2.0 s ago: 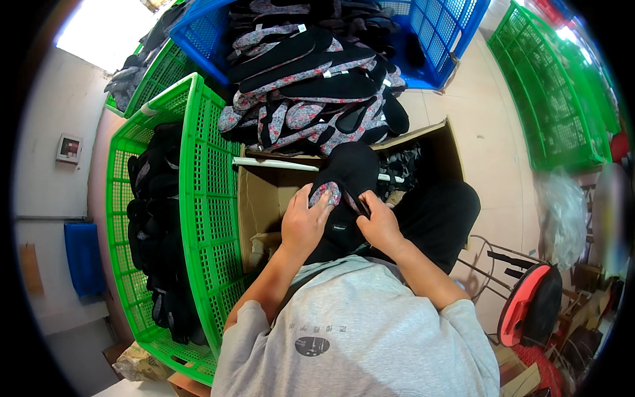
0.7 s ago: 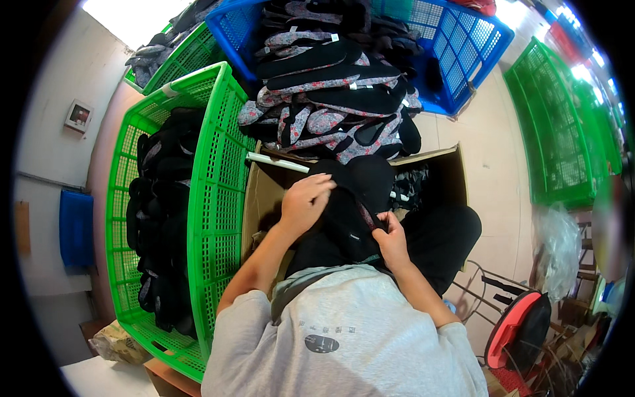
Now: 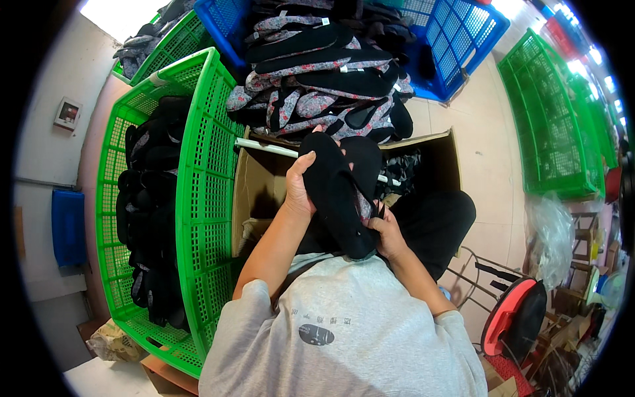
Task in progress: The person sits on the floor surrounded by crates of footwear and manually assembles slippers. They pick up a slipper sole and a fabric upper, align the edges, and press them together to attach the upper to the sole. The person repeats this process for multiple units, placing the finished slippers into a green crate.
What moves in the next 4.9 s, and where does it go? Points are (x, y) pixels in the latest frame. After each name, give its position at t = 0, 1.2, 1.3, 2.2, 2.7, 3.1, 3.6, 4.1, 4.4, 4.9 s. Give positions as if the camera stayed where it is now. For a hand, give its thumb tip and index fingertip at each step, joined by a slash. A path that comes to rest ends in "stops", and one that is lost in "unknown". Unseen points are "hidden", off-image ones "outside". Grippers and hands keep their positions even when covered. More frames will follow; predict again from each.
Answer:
black slipper with floral lining: (337, 197) (335, 199) (335, 199) (336, 204) (337, 214) (347, 196) (380, 157) (365, 199) (366, 206) (365, 215)
small scissors: (380, 210) hidden hidden (365, 205) (358, 217) (377, 210) (392, 202) (408, 193) (410, 203) (413, 220)
left hand: (313, 153)/(322, 129) (306, 153)/(297, 149) (306, 154)/(297, 150) (316, 166)/(318, 139) (329, 183)/(327, 158) (345, 178)/(336, 147) (380, 203)/(376, 178) (346, 191)/(337, 192) (350, 203)/(362, 196) (380, 221)/(389, 202)
right hand: (365, 220)/(364, 208) (376, 196)/(378, 192) (375, 196)/(377, 192) (354, 217)/(357, 200) (349, 223)/(359, 224) (364, 211)/(375, 217) (373, 191)/(378, 200) (416, 193)/(411, 179) (406, 204)/(400, 199) (409, 214)/(398, 213)

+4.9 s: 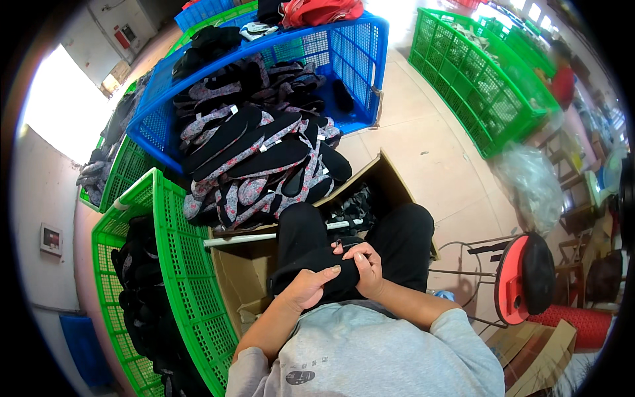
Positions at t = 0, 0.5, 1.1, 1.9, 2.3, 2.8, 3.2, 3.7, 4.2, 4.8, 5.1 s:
black slipper with floral lining: (319, 270) (308, 251) (309, 236) (306, 267) (307, 264) (328, 282) (345, 260) (143, 233) hidden hidden hidden
inside-out floral slipper: (226, 204) (226, 204) (226, 204) (226, 204) (226, 204) (226, 204) (226, 204) (226, 204) (226, 204) (226, 206) (211, 211)
small scissors: (361, 257) hidden hidden hidden hidden hidden hidden (378, 237) (376, 236) (371, 240) (368, 240)
left hand: (334, 269)/(338, 249) (276, 234)/(296, 223) (341, 291)/(327, 283) (281, 250)/(268, 241) (281, 246)/(269, 240) (290, 288)/(285, 274) (311, 288)/(301, 272) (160, 262)/(160, 251) (242, 236)/(244, 234) (226, 205)/(219, 207) (201, 213)/(196, 214)
right hand: (356, 254)/(346, 257) (325, 274)/(317, 240) (333, 247)/(323, 243) (332, 278)/(325, 261) (330, 272)/(324, 255) (361, 268)/(345, 258) (394, 214)/(384, 220) (380, 222)/(372, 222) (376, 229)/(371, 227) (372, 235)/(367, 232) (369, 237)/(365, 233)

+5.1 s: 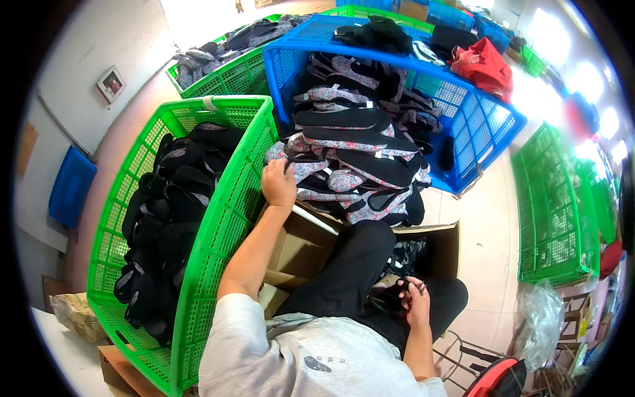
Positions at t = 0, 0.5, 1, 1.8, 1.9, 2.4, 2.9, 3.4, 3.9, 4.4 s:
inside-out floral slipper: (303, 171) (312, 205) (360, 280) (336, 293) (338, 294) (330, 293) (332, 292) (333, 301) (340, 302) (347, 301)
small scissors: (409, 286) (407, 287) (388, 288) (388, 303) (385, 303) (388, 296) (386, 294) (394, 295) (391, 305) (403, 295)
left hand: (292, 166)/(287, 163) (275, 191)/(275, 183) (362, 230)/(373, 227) (384, 247)/(387, 246) (385, 249)/(388, 246) (378, 271)/(378, 271) (375, 287)/(374, 286) (375, 285)/(372, 286) (379, 281)/(377, 283) (392, 273)/(388, 276)
right hand: (412, 285)/(410, 279) (409, 284)/(405, 279) (376, 286)/(373, 276) (386, 303)/(382, 295) (379, 304)/(378, 292) (374, 298)/(378, 288) (373, 295)/(376, 287) (379, 297)/(383, 289) (399, 302)/(391, 300) (393, 297)/(388, 295)

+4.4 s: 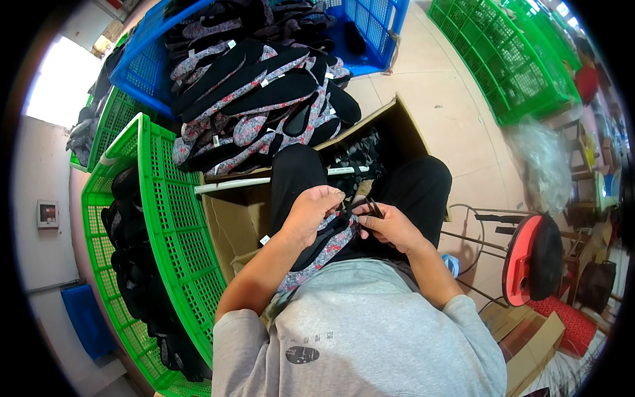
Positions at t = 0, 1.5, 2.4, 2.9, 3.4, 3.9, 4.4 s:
small scissors: (371, 209) (350, 216) (349, 213) (349, 212) (350, 212) (350, 206) (370, 223)
left hand: (343, 194)/(342, 199) (336, 188)/(337, 186) (329, 203)/(329, 204) (324, 207)/(323, 210) (330, 209)/(338, 207) (342, 212)/(337, 210) (346, 197)/(338, 199)
right hand: (361, 218)/(355, 217) (347, 207)/(353, 209) (348, 208)/(348, 208) (348, 206)/(352, 210) (351, 207)/(349, 208) (355, 201)/(347, 198) (379, 210)/(360, 216)

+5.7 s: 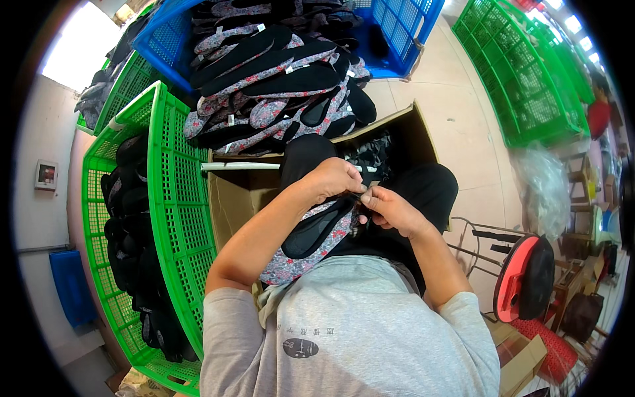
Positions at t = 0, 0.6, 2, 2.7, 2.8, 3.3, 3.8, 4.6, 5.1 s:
small scissors: (361, 201) (361, 201) (357, 218) (352, 212) (353, 211) (367, 190) (357, 203) (351, 204) (359, 211)
left hand: (363, 190)/(359, 188) (364, 190)/(359, 188) (338, 206)/(347, 199) (337, 200)/(341, 193) (338, 200)/(341, 192) (339, 201)/(344, 193) (340, 215)/(348, 210) (341, 218)/(349, 213) (339, 213)/(344, 209)
right hand: (363, 197)/(364, 205) (363, 196)/(363, 204) (366, 217)/(359, 213) (350, 214)/(351, 208) (352, 211)/(351, 207) (374, 189)/(367, 192) (365, 205)/(363, 205) (358, 205)/(361, 204) (364, 205)/(361, 210)

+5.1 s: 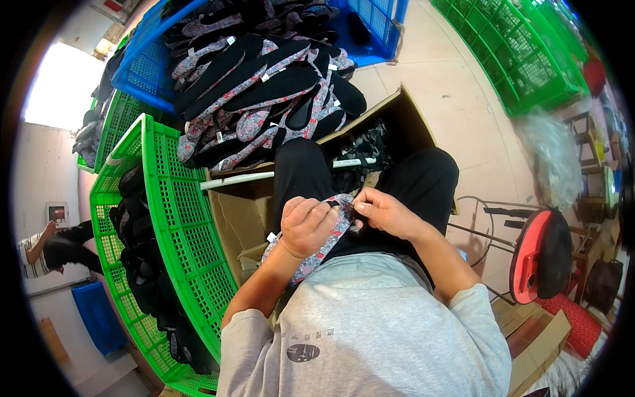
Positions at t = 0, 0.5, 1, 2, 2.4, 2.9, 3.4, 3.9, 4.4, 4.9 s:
inside-out floral slipper: (308, 241) (309, 240) (307, 240) (308, 240) (308, 240) (308, 240) (310, 240) (307, 246) (312, 241) (323, 239)
small scissors: (353, 210) (349, 212) (343, 208) (344, 207) (345, 207) (347, 207) (358, 193) (355, 196) (397, 164) (366, 169)
left hand: (333, 216)/(336, 212) (333, 215)/(334, 210) (332, 217)/(334, 211) (335, 216)/(335, 212) (336, 215)/(336, 212) (336, 216)/(337, 213) (337, 213)/(337, 211) (335, 199)/(335, 195) (334, 193)/(331, 186) (352, 175)/(348, 163)
right hand: (357, 204)/(356, 209) (350, 210)/(354, 210) (346, 212)/(350, 209) (345, 209)/(350, 211) (347, 209)/(353, 210) (351, 208)/(357, 207) (357, 196)/(359, 195) (344, 200)/(346, 198) (388, 162)/(385, 155) (346, 176)/(353, 150)

